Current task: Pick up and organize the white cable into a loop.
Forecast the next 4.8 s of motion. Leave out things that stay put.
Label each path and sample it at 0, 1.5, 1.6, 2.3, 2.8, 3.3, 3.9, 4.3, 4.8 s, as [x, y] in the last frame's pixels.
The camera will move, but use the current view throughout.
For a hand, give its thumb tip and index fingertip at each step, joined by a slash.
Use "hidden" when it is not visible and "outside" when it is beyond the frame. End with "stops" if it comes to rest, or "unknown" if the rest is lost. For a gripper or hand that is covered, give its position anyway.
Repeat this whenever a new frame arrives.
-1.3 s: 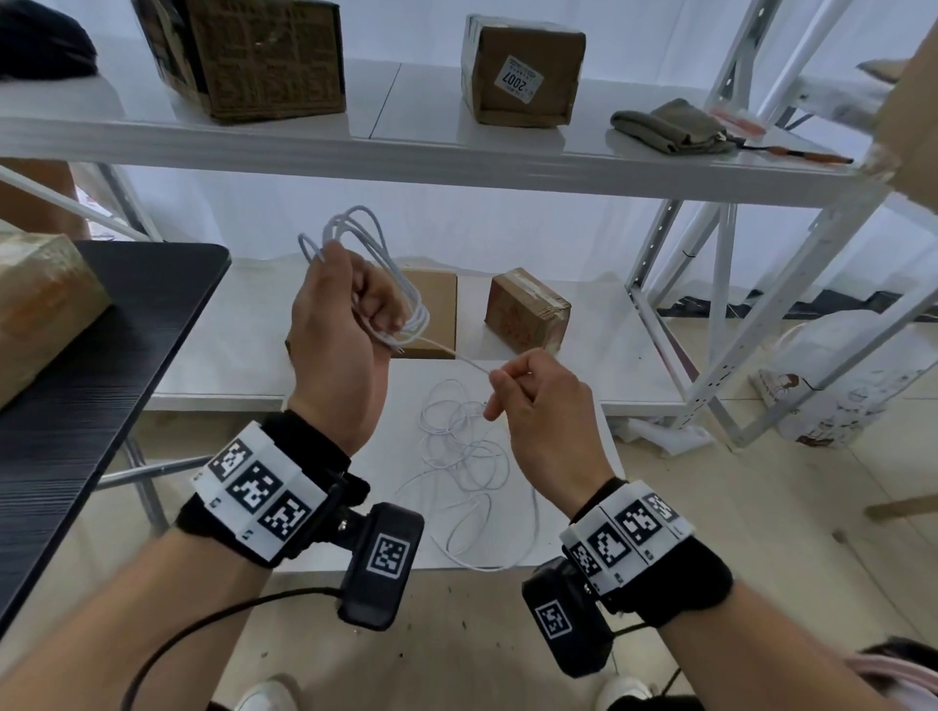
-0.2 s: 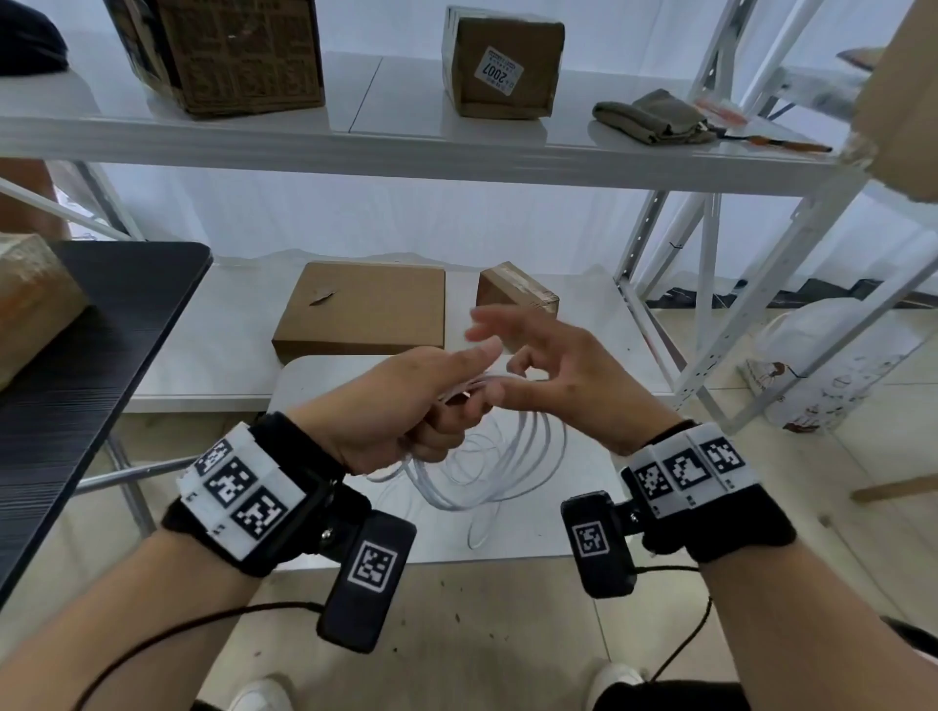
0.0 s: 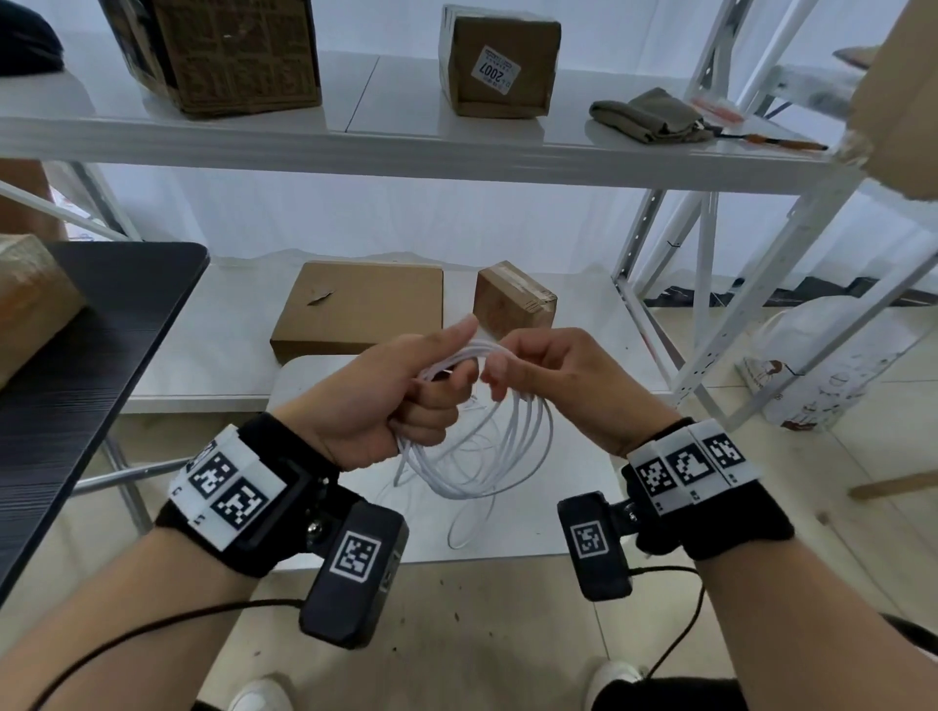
white cable: [476, 428] [486, 379] [485, 379] [484, 379] [459, 353] [450, 353] [449, 347] [467, 353] [466, 355]
left hand: [473, 318]/[457, 382] [431, 306]/[473, 322] [436, 304]/[465, 319] [436, 317]/[457, 340] [402, 295]/[426, 313] [398, 295]/[398, 338] [390, 292]/[389, 326] [404, 301]/[424, 313] [413, 294]/[431, 339]
right hand: [486, 358]/[490, 384] [522, 301]/[526, 349] [523, 298]/[532, 354] [526, 304]/[480, 335] [497, 323]/[467, 335] [515, 318]/[490, 371] [522, 302]/[479, 328] [522, 302]/[482, 321] [530, 310]/[506, 340]

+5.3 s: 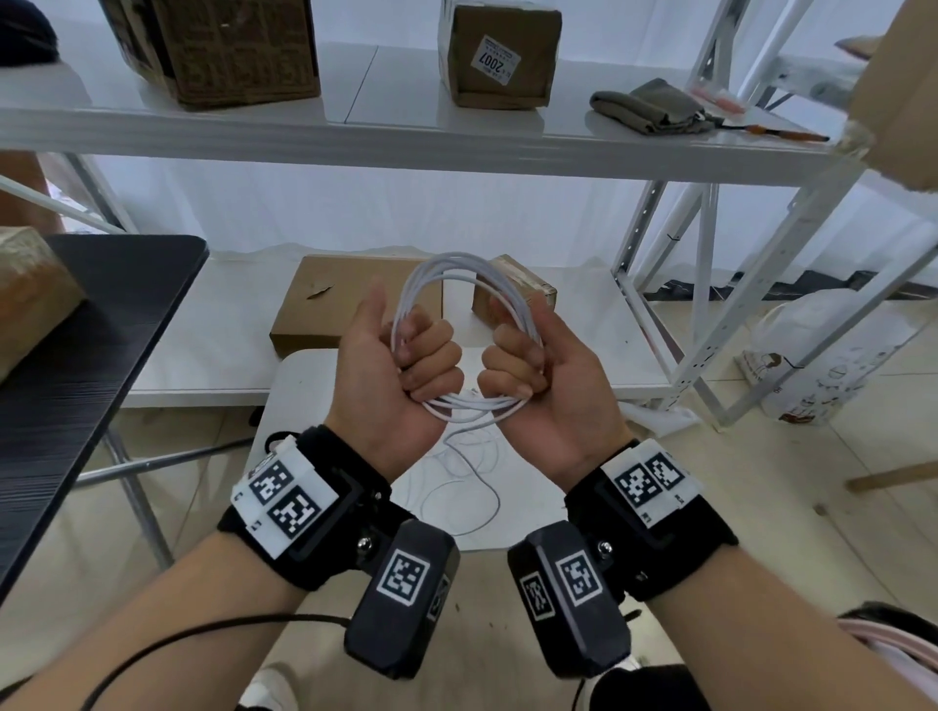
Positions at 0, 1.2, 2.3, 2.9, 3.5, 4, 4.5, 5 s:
white cable: [465, 343] [473, 351] [492, 349] [483, 356] [469, 354] [454, 333] [422, 265] [387, 256]
left hand: [386, 280]/[406, 337] [410, 285]/[427, 321] [465, 323]/[476, 316] [453, 298]/[471, 318] [413, 273]/[414, 333] [403, 265]/[385, 312] [306, 202]/[327, 258] [267, 211]/[309, 252]
right hand: [530, 293]/[501, 310] [525, 312]/[499, 332] [545, 310]/[537, 334] [538, 311]/[519, 335] [508, 311]/[496, 341] [506, 320]/[474, 352] [447, 437]/[454, 427] [446, 375]/[431, 392]

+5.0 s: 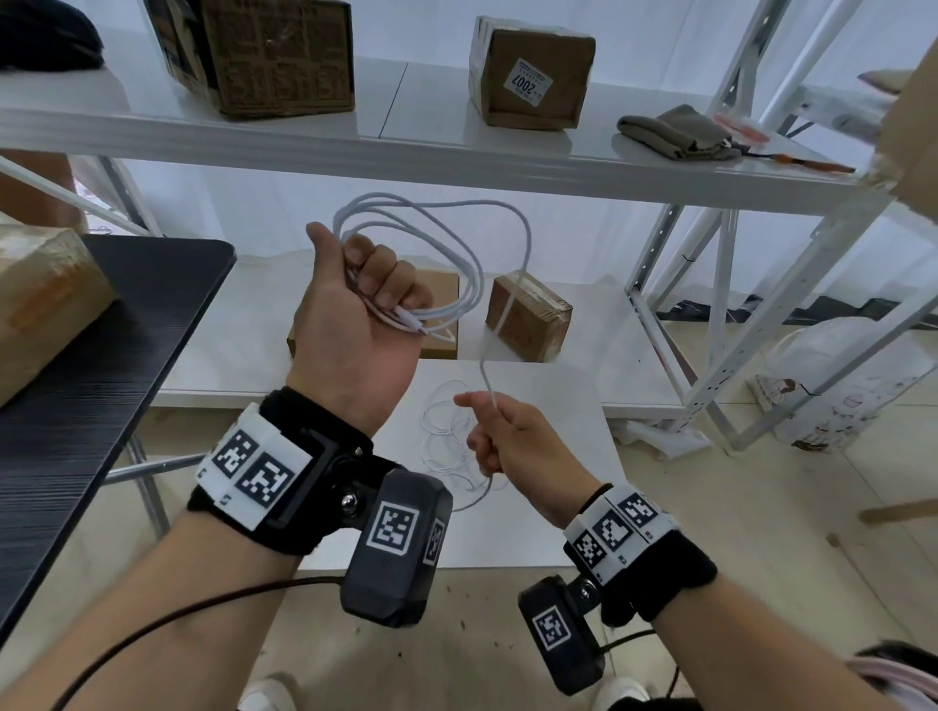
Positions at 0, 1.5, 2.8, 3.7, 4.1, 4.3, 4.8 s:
white cable: [425, 273] [427, 335] [503, 426] [508, 387] [505, 387] [498, 363] [518, 376]
left hand: [315, 226]/[356, 268] [485, 324]/[469, 353] [506, 345]/[525, 395] [473, 312]/[515, 337] [471, 304]/[498, 348] [434, 288]/[457, 337] [463, 297]/[469, 362]
right hand: [474, 391]/[457, 407] [475, 389]/[480, 373] [581, 312]/[563, 339] [556, 320]/[538, 353] [561, 313]/[539, 367] [547, 328]/[519, 367] [573, 300]/[539, 357]

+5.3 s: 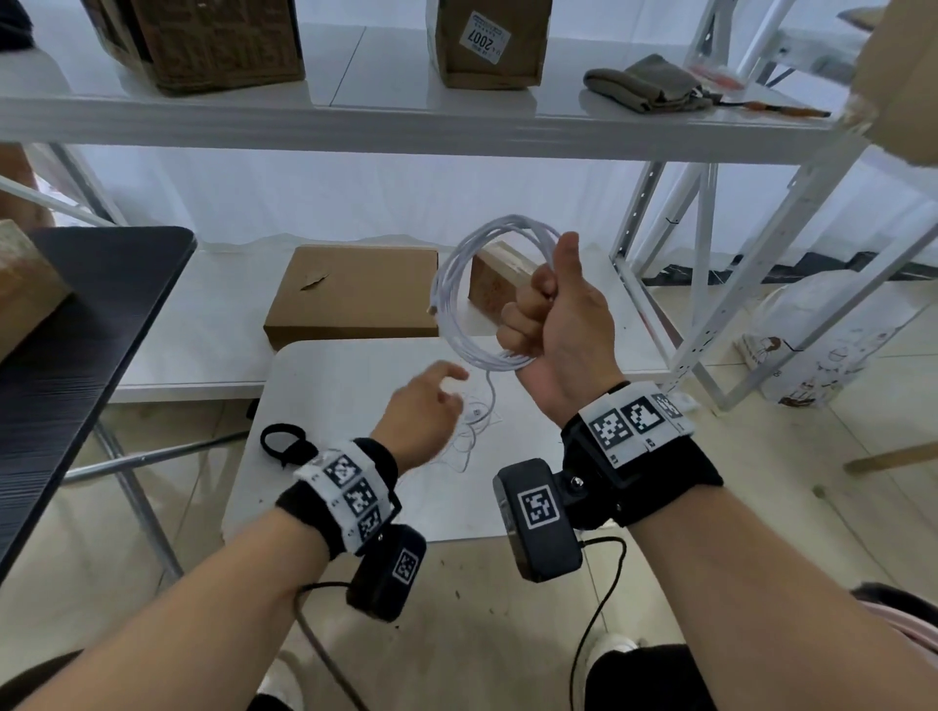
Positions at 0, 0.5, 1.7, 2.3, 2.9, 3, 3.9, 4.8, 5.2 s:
white cable: [492, 298] [527, 301] [463, 347] [440, 299] [417, 283] [408, 281] [464, 323] [510, 314] [491, 319]
left hand: [454, 392]/[468, 378] [460, 366]/[482, 362] [435, 258]/[430, 317] [351, 209]/[384, 266] [314, 198]/[355, 256] [300, 200]/[338, 258] [399, 238]/[418, 296] [475, 342]/[489, 328] [488, 344]/[483, 307]
right hand: [570, 236]/[555, 295] [596, 242]/[579, 295] [496, 260]/[523, 320] [491, 317]/[457, 362] [495, 315]/[473, 323] [485, 322]/[465, 322] [519, 262]/[503, 304] [573, 264]/[559, 296] [540, 279]/[532, 305]

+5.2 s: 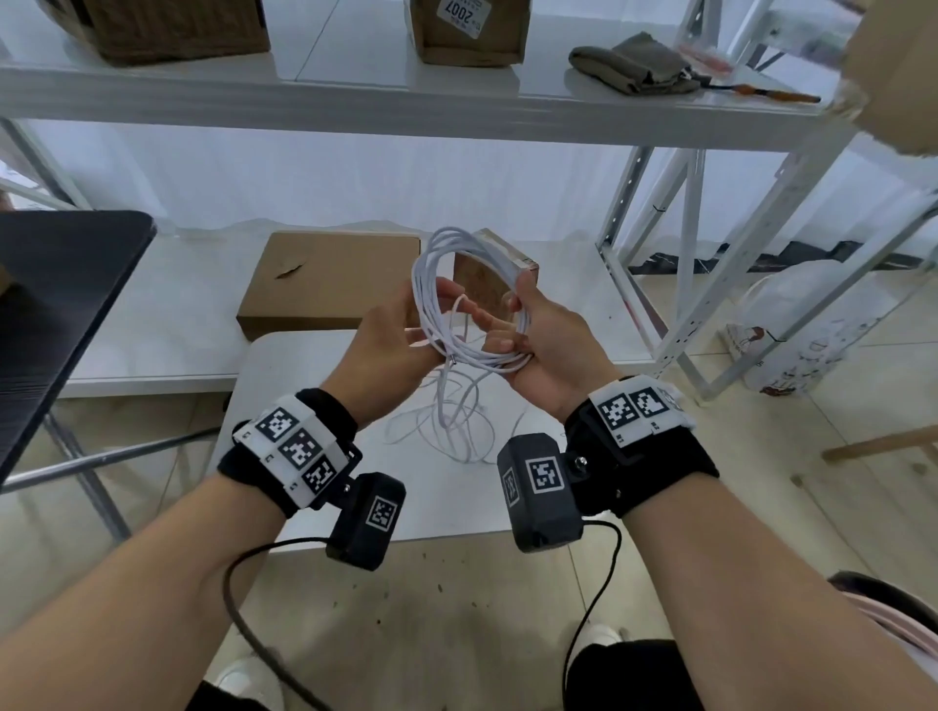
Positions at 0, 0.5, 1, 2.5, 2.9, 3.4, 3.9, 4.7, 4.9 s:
white cable: [467, 314] [453, 318] [517, 278] [511, 273] [507, 271] [498, 270] [500, 271] [538, 262] [510, 268]
left hand: [464, 340]/[459, 301] [464, 384]/[448, 346] [421, 327]/[434, 339] [378, 295]/[395, 299] [415, 351]/[433, 352] [444, 365]/[440, 346] [449, 379]/[456, 379] [395, 335]/[401, 354] [413, 350]/[401, 339]
right hand: [519, 271]/[510, 299] [499, 272]/[498, 304] [575, 253]/[568, 275] [544, 252]/[547, 272] [536, 257]/[535, 272] [524, 255]/[523, 272] [531, 251]/[533, 269] [573, 249]/[571, 263] [542, 249]/[542, 267]

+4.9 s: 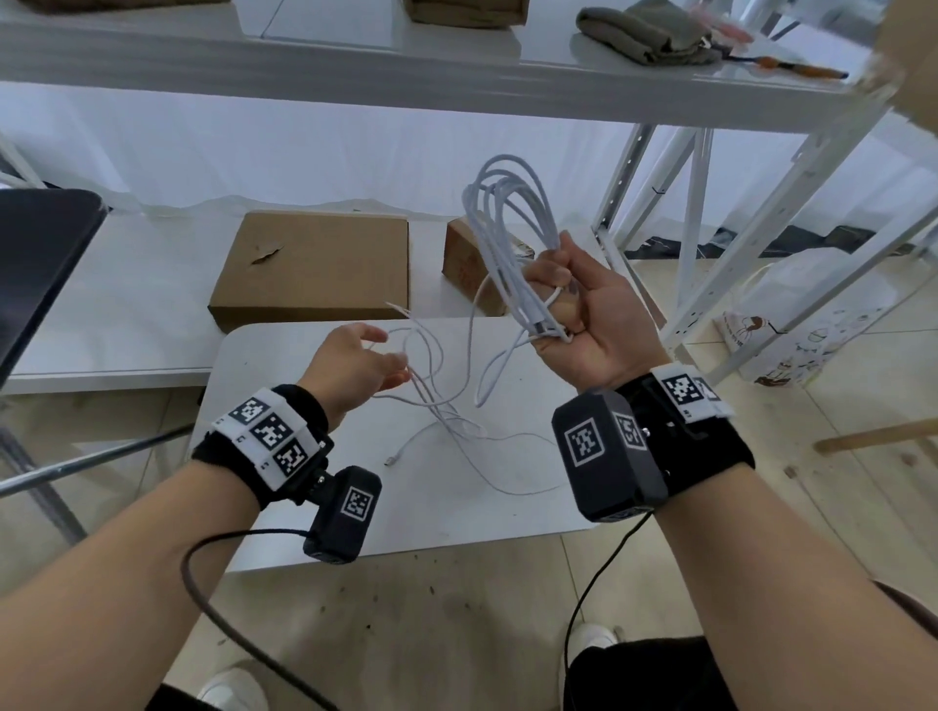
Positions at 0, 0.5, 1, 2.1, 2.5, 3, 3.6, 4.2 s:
white cable: [513, 264] [452, 307] [483, 300] [495, 283] [501, 302] [467, 358] [447, 388] [440, 345]
left hand: [403, 353]/[389, 339] [454, 310]/[467, 295] [359, 287]/[380, 302] [480, 363]/[466, 371] [451, 377]/[434, 371] [402, 296]/[398, 245] [441, 294]/[435, 326] [370, 232]/[374, 303]
right hand: [551, 245]/[553, 267] [505, 255]/[511, 289] [538, 256]/[539, 286] [559, 235]/[550, 276] [563, 238]/[561, 277] [481, 281]/[496, 331] [458, 286]/[450, 342] [469, 282]/[455, 316]

